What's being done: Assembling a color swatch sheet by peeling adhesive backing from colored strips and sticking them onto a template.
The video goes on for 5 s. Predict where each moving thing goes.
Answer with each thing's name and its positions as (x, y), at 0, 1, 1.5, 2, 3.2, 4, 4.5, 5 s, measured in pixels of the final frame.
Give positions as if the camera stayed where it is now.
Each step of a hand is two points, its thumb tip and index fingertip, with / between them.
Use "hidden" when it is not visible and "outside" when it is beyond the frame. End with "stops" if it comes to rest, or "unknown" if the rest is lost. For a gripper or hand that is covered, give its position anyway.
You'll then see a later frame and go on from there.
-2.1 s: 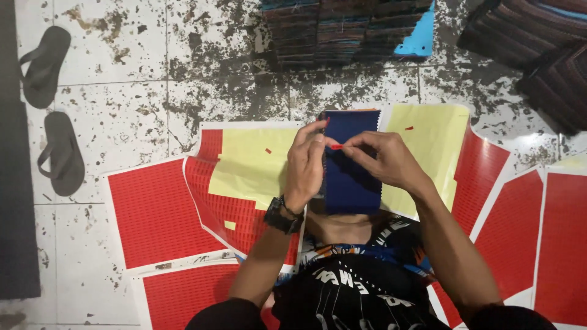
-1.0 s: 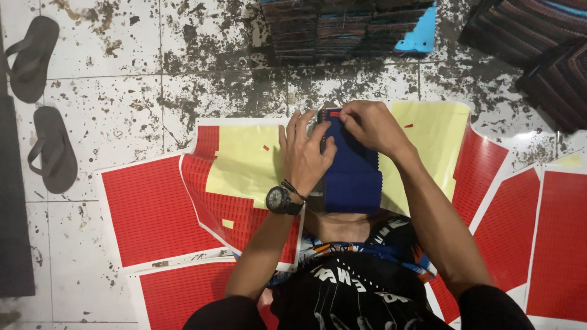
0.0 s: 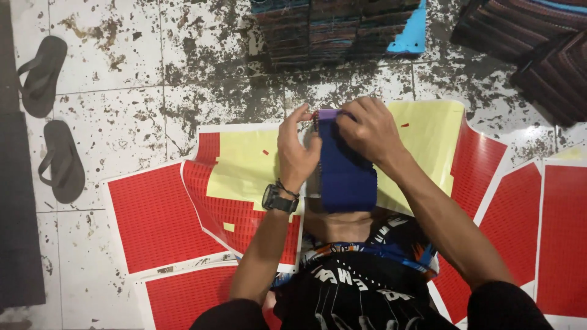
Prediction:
small red sticker: (314, 115) (325, 113) (327, 113) hidden hidden hidden hidden hidden
small red sticker: hidden hidden hidden (322, 123) (328, 113) hidden hidden hidden
small red sticker: hidden hidden hidden hidden hidden (327, 130) (327, 115) (326, 116)
left hand: (314, 136)/(307, 105) (315, 138)/(325, 118) (316, 138)/(326, 114) (308, 133)/(305, 97) (319, 135)/(330, 117) (313, 127)/(311, 102) (326, 135)/(327, 130) (322, 134)/(324, 119)
right hand: (337, 115)/(343, 120) (334, 121)/(332, 121) (333, 115)/(340, 114) (336, 133)/(334, 125) (343, 120)/(344, 102) (339, 135)/(336, 132) (336, 121)/(335, 121) (339, 116)/(344, 104)

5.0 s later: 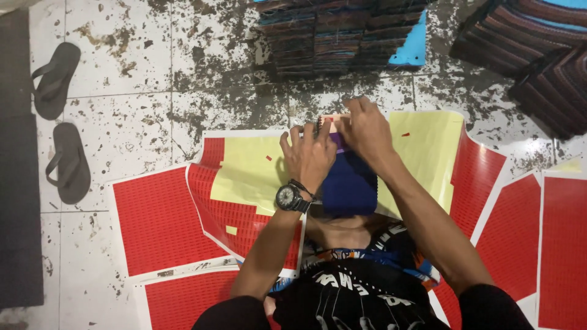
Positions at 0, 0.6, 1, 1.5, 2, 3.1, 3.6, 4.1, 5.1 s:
small red sticker: hidden hidden (328, 144) (330, 130) (331, 123) (333, 122) (330, 123) hidden hidden
left hand: (326, 137)/(328, 123) (315, 116)/(314, 99) (334, 112)/(327, 93) (325, 134)/(328, 130) (325, 134)/(320, 140) (318, 136)/(331, 124) (307, 130)/(317, 116) (311, 122)/(317, 110) (315, 129)/(317, 124)
right hand: (342, 121)/(347, 110) (343, 155)/(340, 144) (336, 147)/(333, 145) (337, 130)/(336, 128) (338, 129)/(337, 127) (343, 124)/(344, 112) (342, 125)/(346, 119) (340, 140)/(348, 139) (340, 132)/(336, 131)

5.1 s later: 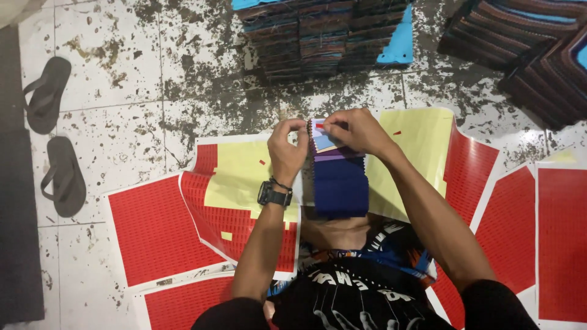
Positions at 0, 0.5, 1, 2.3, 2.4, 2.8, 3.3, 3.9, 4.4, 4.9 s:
fabric swatch book: (340, 169) (342, 169) (341, 168) (340, 170) (339, 171) (341, 169) (341, 167) (335, 170) (307, 155) (307, 155)
left hand: (303, 129)/(305, 124) (307, 137)/(317, 128) (303, 139)/(313, 123) (301, 136)/(314, 130) (301, 137)/(313, 134) (302, 135)/(313, 130) (315, 136)/(319, 126) (313, 138)/(318, 127) (406, 182)/(419, 175) (419, 203)/(426, 176)
right hand: (328, 131)/(324, 130) (325, 130)/(326, 128) (334, 123)/(337, 125) (340, 166)/(329, 138) (340, 151)/(327, 124) (346, 140)/(344, 132) (355, 215)/(352, 208) (338, 209)/(338, 198) (455, 178)/(459, 165) (414, 187)/(425, 183)

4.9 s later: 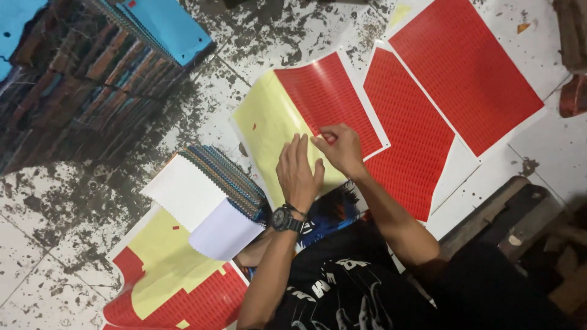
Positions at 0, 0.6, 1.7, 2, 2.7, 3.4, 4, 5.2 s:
small red sticker: hidden hidden hidden hidden hidden hidden (310, 134) (285, 127)
small red sticker: hidden (315, 131) (316, 135) (315, 136) (305, 123) (299, 122) (294, 121) (263, 116)
left hand: (321, 161)/(307, 136) (323, 164)/(313, 130) (322, 167)/(313, 134) (316, 144)/(313, 138) (314, 145)/(305, 120) (313, 152)/(296, 119) (310, 137)/(278, 115) (298, 135)/(268, 115)

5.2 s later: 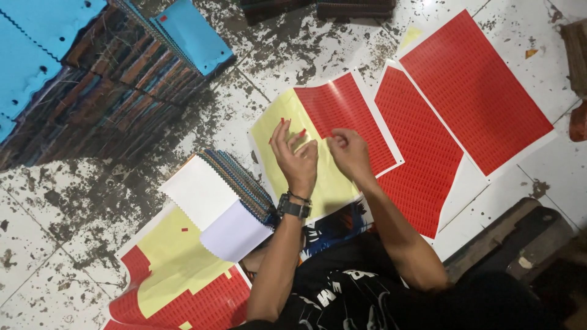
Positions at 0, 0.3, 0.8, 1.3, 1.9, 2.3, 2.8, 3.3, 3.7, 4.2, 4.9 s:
fabric swatch book: (219, 203) (219, 203) (219, 203) (219, 203) (219, 203) (219, 203) (219, 203) (219, 203) (219, 203) (219, 203) (233, 203)
small red sticker: hidden hidden hidden hidden hidden (326, 127) (269, 135) (204, 202) (186, 185) (183, 185) (181, 181)
small red sticker: (303, 133) (299, 130) (293, 126) (286, 121) (280, 122) (275, 122) (268, 122) (182, 193) hidden hidden hidden
small red sticker: (283, 121) (281, 120) (277, 119) (274, 117) (269, 116) (265, 115) (260, 113) (167, 197) hidden hidden hidden
left hand: (315, 141)/(287, 121) (320, 152)/(296, 119) (323, 153)/(298, 120) (282, 128)/(275, 115) (317, 148)/(290, 117) (312, 131)/(284, 111) (251, 136)/(271, 116) (178, 210)/(206, 197) (187, 209)/(180, 200) (195, 198)/(187, 191) (193, 201)/(185, 184)
right hand: (330, 143)/(333, 134) (323, 141)/(328, 134) (326, 141)/(332, 133) (303, 165)/(305, 160) (322, 134)/(327, 126) (324, 134)/(329, 127) (295, 146)/(302, 121) (221, 197)/(217, 195) (199, 185)/(197, 185) (193, 186)/(191, 184) (200, 170)/(198, 164)

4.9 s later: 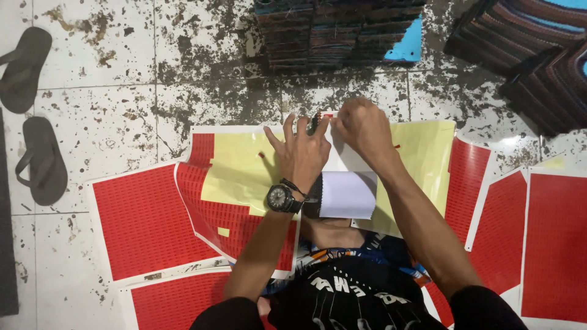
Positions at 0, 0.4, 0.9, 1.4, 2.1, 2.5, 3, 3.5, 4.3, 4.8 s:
small red sticker: hidden hidden (315, 125) (320, 125) (325, 120) (328, 117) hidden hidden hidden hidden
small red sticker: hidden hidden (305, 99) hidden hidden hidden hidden (322, 131) (328, 116) hidden
left hand: (320, 138)/(326, 121) (315, 139)/(324, 119) (305, 135)/(303, 97) (312, 137)/(315, 103) (308, 137)/(316, 121) (310, 135)/(323, 124) (298, 136)/(302, 108) (308, 138)/(312, 102) (309, 133)/(324, 121) (302, 136)/(315, 111)
right hand: (339, 122)/(341, 116) (339, 118)/(338, 116) (337, 144)/(332, 131) (332, 132)/(329, 126) (335, 126)/(334, 125) (333, 126)/(334, 123) (340, 121)/(340, 124) (334, 137)/(330, 134) (334, 125)/(333, 124) (337, 117)/(341, 118)

